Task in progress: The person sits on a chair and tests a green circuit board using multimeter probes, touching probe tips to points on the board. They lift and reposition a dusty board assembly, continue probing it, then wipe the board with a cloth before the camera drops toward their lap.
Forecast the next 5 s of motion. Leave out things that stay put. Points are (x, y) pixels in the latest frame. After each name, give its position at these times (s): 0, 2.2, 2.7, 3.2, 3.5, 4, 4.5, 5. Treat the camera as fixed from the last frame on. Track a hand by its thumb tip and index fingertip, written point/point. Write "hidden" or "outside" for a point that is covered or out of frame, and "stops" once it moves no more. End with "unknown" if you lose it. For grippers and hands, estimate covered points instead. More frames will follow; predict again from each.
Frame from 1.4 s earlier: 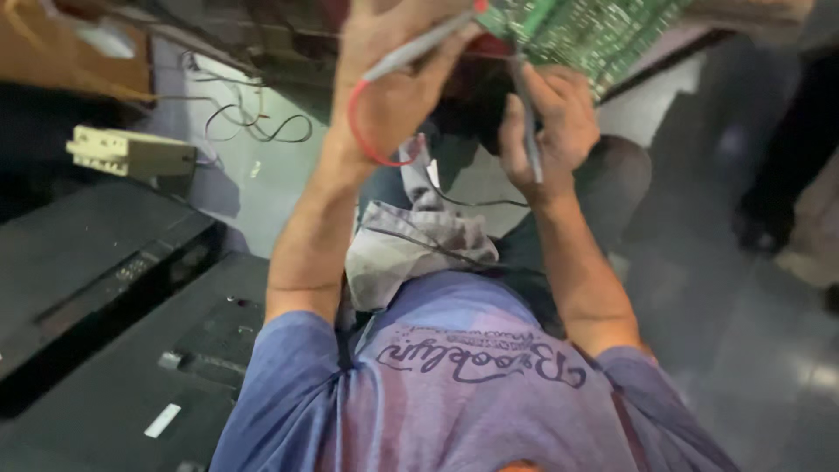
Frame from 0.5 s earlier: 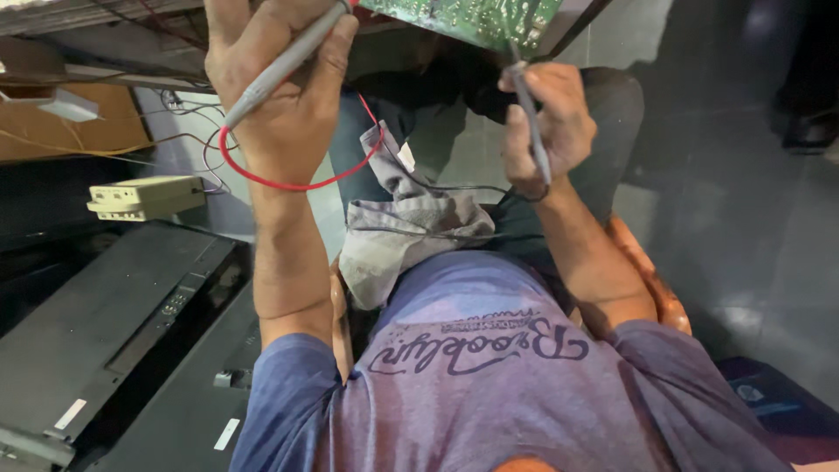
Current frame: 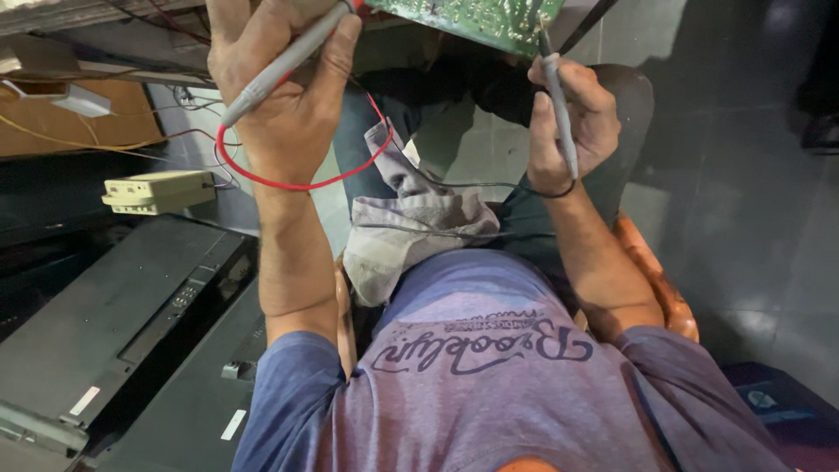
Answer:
green circuit board with dusty components: (475, 16) outside outside outside outside outside outside outside
grey multimeter probe with red lead: (288, 63) (281, 28) (282, 26) (270, 25) (258, 22) (238, 29) (246, 42) (255, 47)
grey multimeter probe with black lead: (560, 111) (484, 29) (467, 18) (452, 6) (443, 3) (390, 4) (399, 17) (436, 24)
left hand: (353, 20)/(337, 10) outside outside outside outside outside outside outside
right hand: (544, 97)/(567, 70) (456, 6)/outside outside outside outside outside outside (401, 2)/outside

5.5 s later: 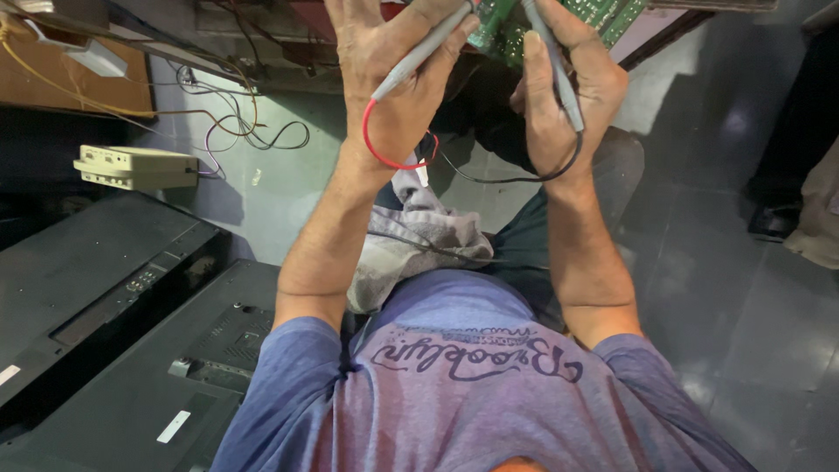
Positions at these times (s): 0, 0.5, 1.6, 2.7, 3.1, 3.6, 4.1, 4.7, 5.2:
green circuit board with dusty components: (535, 20) outside outside (535, 3) (533, 8) (528, 10) (531, 14) (513, 26) (486, 26)
grey multimeter probe with red lead: (423, 51) (420, 44) (422, 38) (426, 41) (420, 44) (414, 43) (405, 40) (402, 69) (353, 85)
grey multimeter probe with black lead: (556, 66) (537, 55) (536, 53) (549, 63) (548, 64) (547, 66) (703, 106) hidden hidden
left hand: (472, 17)/outside (453, 14)/outside (457, 13)/outside (476, 9)/outside (479, 9)/outside (468, 6)/outside (464, 2)/outside (446, 31)/(429, 7) (381, 52)/(378, 33)
right hand: (532, 42)/(543, 0) (515, 39)/outside (516, 33)/outside (526, 42)/(545, 3) (525, 43)/(546, 3) (522, 46)/(546, 5) (685, 90)/(705, 59) (714, 15)/outside unknown

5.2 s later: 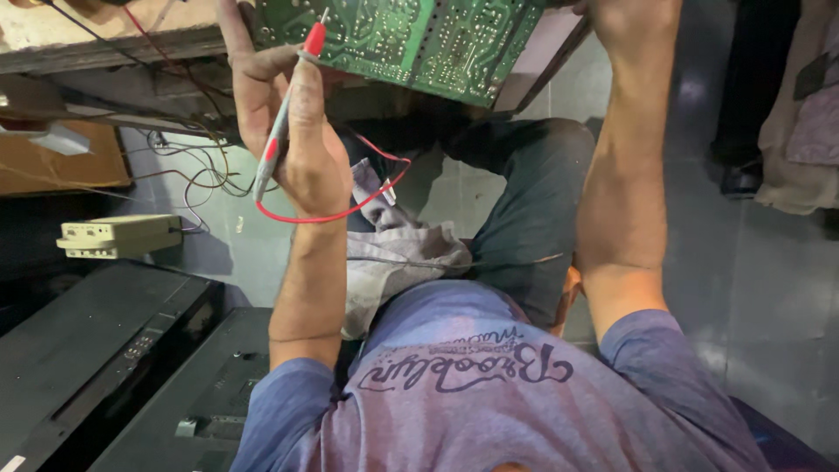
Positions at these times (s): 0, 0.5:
green circuit board with dusty components: (400, 37) (393, 72)
grey multimeter probe with red lead: (288, 111) (249, 143)
left hand: (308, 76)/(302, 61) (239, 138)/(246, 120)

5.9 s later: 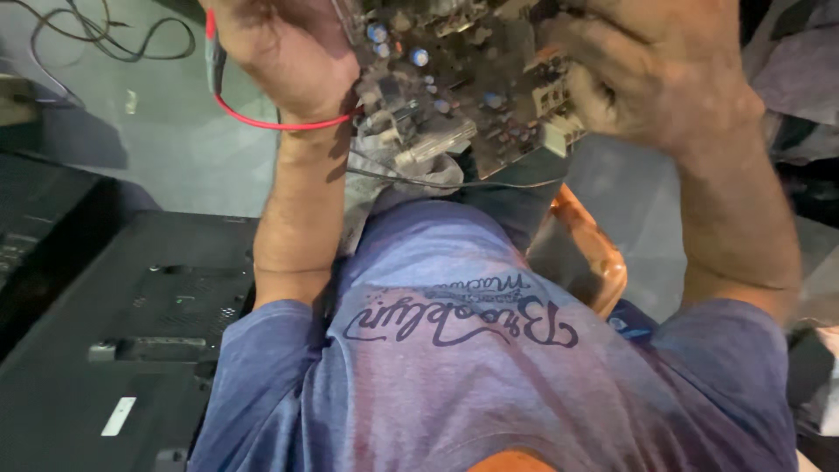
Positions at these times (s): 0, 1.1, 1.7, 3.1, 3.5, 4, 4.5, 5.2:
green circuit board with dusty components: (472, 66) (494, 46) (507, 29) (524, 10) (531, 1) (532, 0) (554, 1) (550, 4)
grey multimeter probe with red lead: (214, 50) (249, 41) (260, 44) (251, 39) (251, 34) (247, 29) (252, 28) (238, 27)
right hand: (596, 59)/(573, 39) (567, 51)/(573, 29) (566, 42)/(583, 13) (550, 10)/outside (584, 11)/outside (585, 14)/outside (631, 49)/(644, 29) (618, 55)/(636, 28)

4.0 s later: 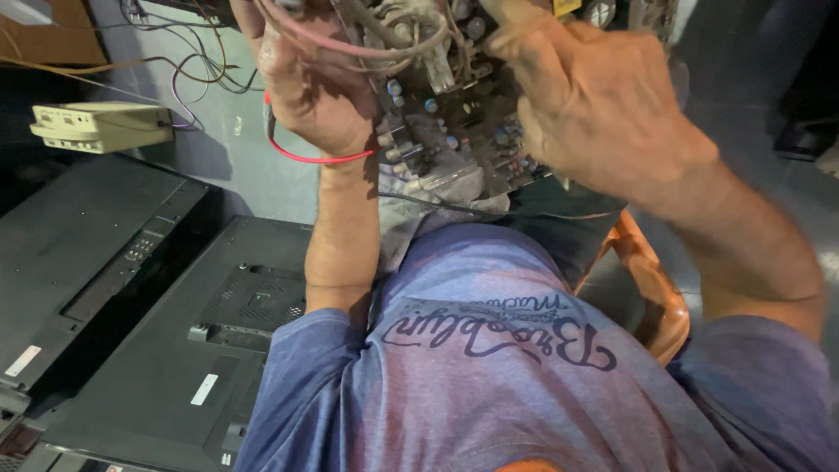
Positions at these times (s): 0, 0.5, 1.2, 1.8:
green circuit board with dusty components: (485, 72) (505, 71) stops
right hand: (528, 83)/(509, 38) (578, 109)/(569, 100) (567, 114)/(564, 98) (563, 127)/(559, 113)

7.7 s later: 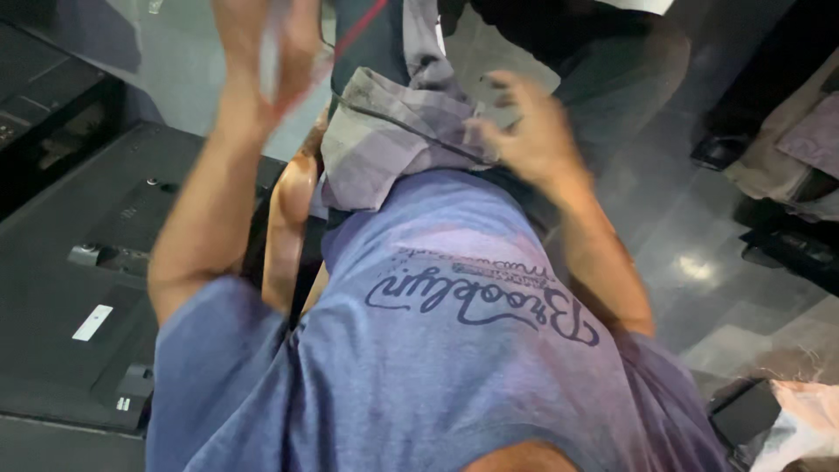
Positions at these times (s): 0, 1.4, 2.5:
grey multimeter probe with red lead: (271, 46) (472, 125) outside
left hand: (320, 54)/(316, 21) (472, 128)/(498, 92) outside
right hand: (482, 125)/(502, 83) (511, 129)/(510, 112) outside

